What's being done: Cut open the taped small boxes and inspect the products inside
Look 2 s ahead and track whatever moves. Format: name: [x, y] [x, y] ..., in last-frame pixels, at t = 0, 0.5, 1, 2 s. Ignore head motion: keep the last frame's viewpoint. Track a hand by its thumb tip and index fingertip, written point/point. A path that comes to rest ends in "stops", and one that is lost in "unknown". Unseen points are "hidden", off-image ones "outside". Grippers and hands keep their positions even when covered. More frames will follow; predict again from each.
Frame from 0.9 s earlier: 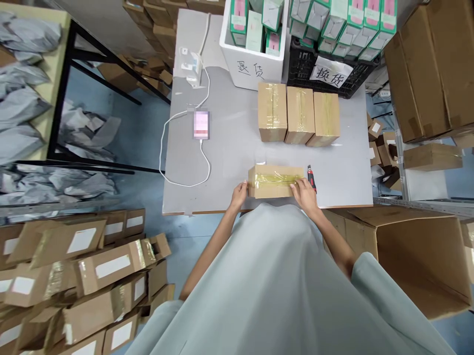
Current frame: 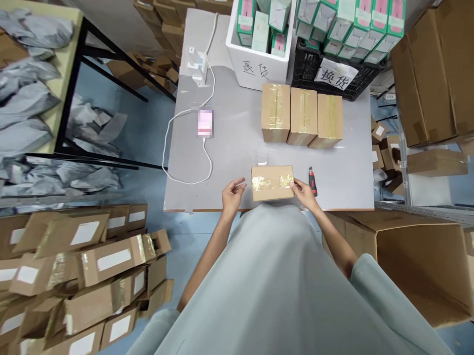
small taped cardboard box: [273, 182] [287, 181] [268, 180] [278, 181]
left hand: [244, 185]/[244, 180] [265, 182]/[262, 182] [244, 182]/[243, 179] [256, 180]/[260, 186]
right hand: [289, 182]/[285, 179] [312, 181]/[312, 174] [289, 183]/[289, 175] [300, 181]/[301, 176]

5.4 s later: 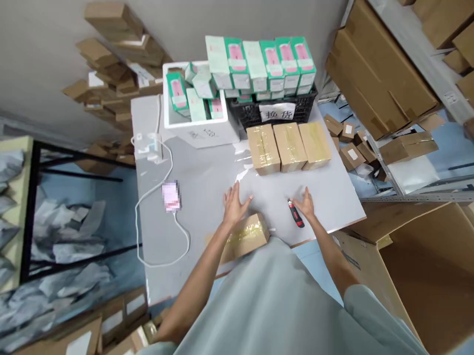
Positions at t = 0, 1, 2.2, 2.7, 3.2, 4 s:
small taped cardboard box: [241, 238] [238, 241] [240, 241] [238, 241] [240, 239] [232, 246]
red and black utility knife: [295, 213] [231, 245] hidden [282, 222] [285, 218] [281, 224]
left hand: [252, 196]/[238, 182] [228, 259]/[223, 230] [233, 259]/[224, 230] [225, 261]/[219, 231] [231, 255]/[215, 235] [213, 249]/[203, 238]
right hand: [291, 196]/[304, 185] [223, 250]/[229, 244] unknown

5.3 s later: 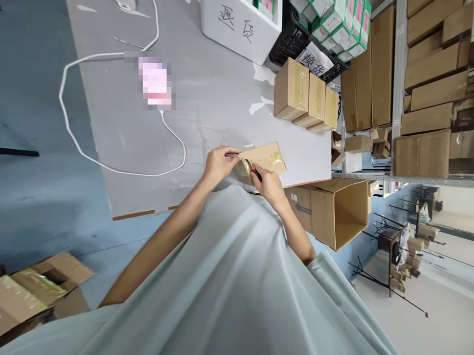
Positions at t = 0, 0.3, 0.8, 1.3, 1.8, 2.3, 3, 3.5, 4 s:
red and black utility knife: [256, 173] [255, 174] [253, 176] [258, 189] [288, 163] [282, 160] [284, 160] [283, 161] [285, 169]
left hand: [239, 156]/[242, 154] [240, 156]/[242, 154] [243, 158]/[242, 156] [240, 156]/[240, 153] [279, 161]/[280, 157] [278, 161]/[278, 156] stops
right hand: [253, 174]/[251, 165] [252, 175]/[249, 167] [252, 177]/[251, 176] [260, 191]/[257, 187] [288, 163]/[285, 154] [282, 160]/[279, 156] [284, 162]/[282, 157] [285, 162]/[281, 163] [289, 173]/[284, 173]

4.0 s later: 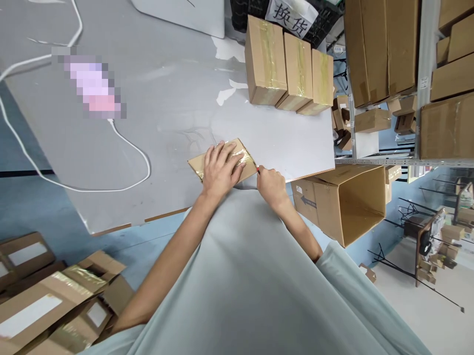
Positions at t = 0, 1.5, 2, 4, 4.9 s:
small taped cardboard box: [223, 163] [229, 166] [228, 166] [233, 163] [228, 162]
red and black utility knife: [258, 171] [223, 167] [230, 166] [261, 156] [220, 174]
left hand: [244, 165]/[245, 157] [207, 181]/[204, 161] [209, 180]/[207, 162] unknown
right hand: [261, 176]/[259, 174] [218, 172]/[219, 168] [218, 170]/[216, 170] [259, 155]/[255, 145] [214, 177]/[214, 167]

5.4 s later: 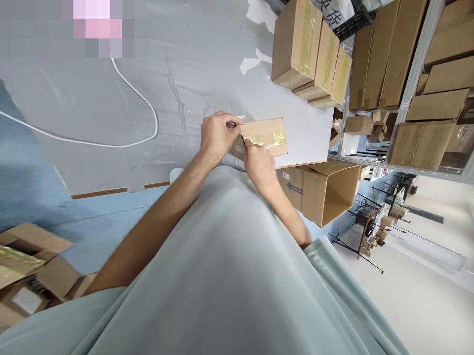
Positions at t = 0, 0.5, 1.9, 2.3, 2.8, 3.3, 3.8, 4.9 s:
small taped cardboard box: [259, 139] [261, 141] [257, 135] [258, 134] [261, 140] [263, 143] [261, 140] [247, 138]
red and black utility knife: [247, 144] [250, 163] [283, 141] [283, 137] [287, 144] [289, 147] [294, 144] [289, 146]
left hand: [247, 123]/[243, 125] [246, 124]/[242, 125] [279, 143]/[276, 135] [280, 141]/[279, 133] [283, 145]/[283, 138] [282, 146]/[281, 141] [259, 147]/[236, 122] [227, 130]/[221, 132]
right hand: [250, 151]/[245, 148] [250, 171]/[244, 163] [282, 144]/[284, 132] [279, 141]/[283, 130] [288, 145]/[284, 142] [290, 156]/[286, 152] [294, 148]/[295, 140] [274, 141]/[271, 132]

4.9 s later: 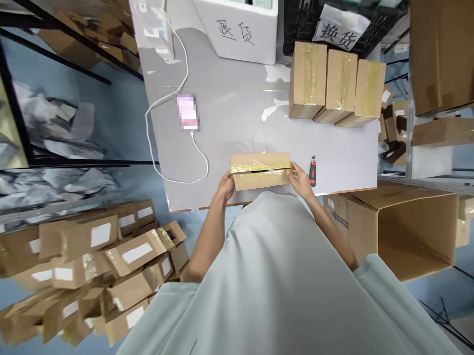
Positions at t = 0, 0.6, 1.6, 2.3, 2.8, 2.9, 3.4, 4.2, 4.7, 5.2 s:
small taped cardboard box: [260, 171] [262, 163] [259, 167] [258, 172] [261, 173] [263, 174] [263, 183] stops
green and white product box: hidden [264, 165] [264, 165] [271, 167] [276, 159] [272, 159] [243, 167] [190, 187] [206, 188] [221, 180]
left hand: [240, 167]/[241, 168] [246, 182]/[248, 186] [271, 179]/[276, 182] [268, 171]/[273, 161] [270, 170]/[264, 156] [271, 168]/[260, 153] [238, 157]/[222, 137] [191, 170]/[202, 165] [204, 183]/[216, 173] [218, 198]/[228, 181]
right hand: [285, 170]/[286, 162] [278, 158]/[276, 146] [276, 175]/[272, 171] [294, 182]/[290, 160] [293, 176]/[296, 157] [292, 173]/[297, 155] [267, 203]/[273, 167] [230, 206]/[244, 186] [231, 196]/[242, 180] [231, 138]/[248, 136]

